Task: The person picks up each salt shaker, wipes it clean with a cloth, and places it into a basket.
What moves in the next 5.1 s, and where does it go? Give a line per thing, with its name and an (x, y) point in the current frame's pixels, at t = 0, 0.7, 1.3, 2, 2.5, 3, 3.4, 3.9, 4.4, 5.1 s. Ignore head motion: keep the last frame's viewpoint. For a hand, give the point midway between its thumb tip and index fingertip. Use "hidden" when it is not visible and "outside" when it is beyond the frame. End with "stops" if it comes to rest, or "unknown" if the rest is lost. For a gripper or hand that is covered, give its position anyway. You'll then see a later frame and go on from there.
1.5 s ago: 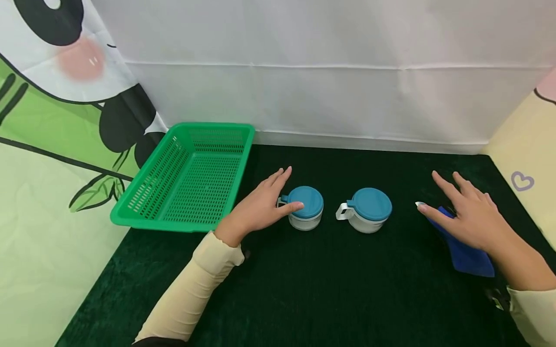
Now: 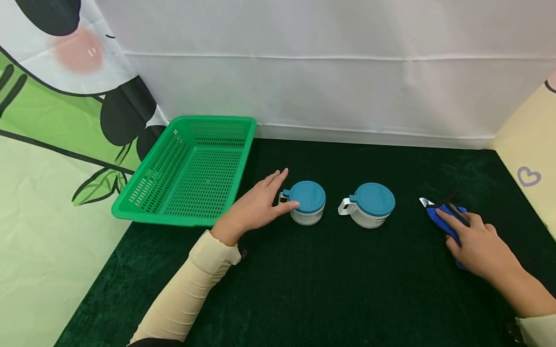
salt shaker with teal lid: (308, 202) (308, 202) (307, 204) (311, 196) (327, 180) (341, 173) (333, 164) (344, 170) stops
blue and gray cloth: (454, 228) (456, 225) (460, 213) (454, 198) (413, 192) (374, 189) (359, 204) (374, 187) (370, 209) (372, 211)
left hand: (284, 185) (281, 193) (280, 200) (283, 187) (292, 172) (306, 169) (298, 161) (307, 168) stops
right hand: (433, 222) (440, 215) (443, 202) (434, 182) (399, 168) (368, 159) (358, 177) (370, 166) (367, 183) (364, 183)

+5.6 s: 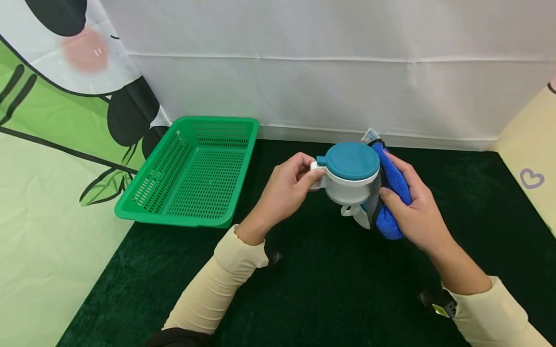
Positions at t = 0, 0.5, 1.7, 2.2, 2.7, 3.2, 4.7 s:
salt shaker with teal lid: (351, 173) (351, 170) (346, 164) (351, 168) (351, 167) (347, 158) (348, 158)
blue and gray cloth: (389, 188) (391, 186) (378, 206) (391, 179) (392, 181) (376, 196) (382, 175)
right hand: (375, 170) (379, 170) (365, 182) (378, 162) (377, 169) (362, 189) (365, 176)

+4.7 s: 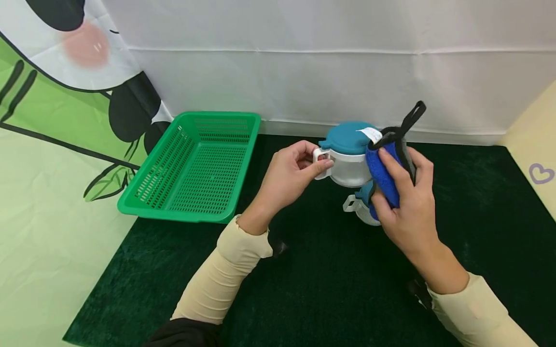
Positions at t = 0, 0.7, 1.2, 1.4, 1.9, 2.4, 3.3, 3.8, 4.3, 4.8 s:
salt shaker with teal lid: (351, 154) (350, 155) (348, 151) (349, 152) (346, 147) (350, 146) (349, 146) (347, 148) (356, 154) (357, 168)
blue and gray cloth: (386, 172) (377, 184) (367, 188) (375, 182) (360, 183) (357, 176) (364, 167) (357, 180) (396, 179) (400, 177)
right hand: (368, 173) (362, 180) (350, 192) (359, 182) (343, 192) (341, 190) (347, 183) (342, 196) (379, 166) (384, 159)

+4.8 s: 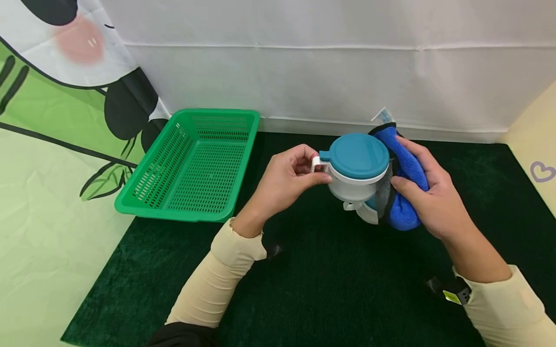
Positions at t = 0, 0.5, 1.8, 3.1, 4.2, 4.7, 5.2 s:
salt shaker with teal lid: (358, 167) (362, 179) (364, 185) (374, 200) stops
blue and gray cloth: (401, 175) (407, 174) (410, 175) (409, 175) (406, 179) (407, 177) (410, 195)
left hand: (318, 171) (321, 180) (320, 183) (328, 192) stops
right hand: (386, 157) (385, 156) (381, 156) (371, 165) (361, 172) (366, 167) (370, 180)

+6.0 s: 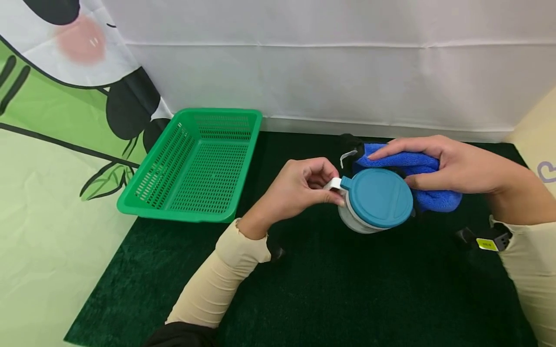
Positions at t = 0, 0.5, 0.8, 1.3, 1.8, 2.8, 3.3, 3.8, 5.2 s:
salt shaker with teal lid: (377, 200) (368, 191) (367, 188) (365, 185) (358, 175) (358, 175) (350, 173) (362, 184) (357, 185)
blue and gray cloth: (411, 171) (410, 179) (394, 167) (399, 163) (384, 169) (395, 160) (372, 170) (369, 161) (369, 171)
left hand: (331, 192) (327, 185) (328, 183) (326, 180) (325, 173) (325, 176) (318, 172) (329, 181) (324, 178)
right hand: (377, 168) (379, 169) (375, 176) (379, 174) (369, 186) (373, 177) (361, 188) (357, 179) (357, 185)

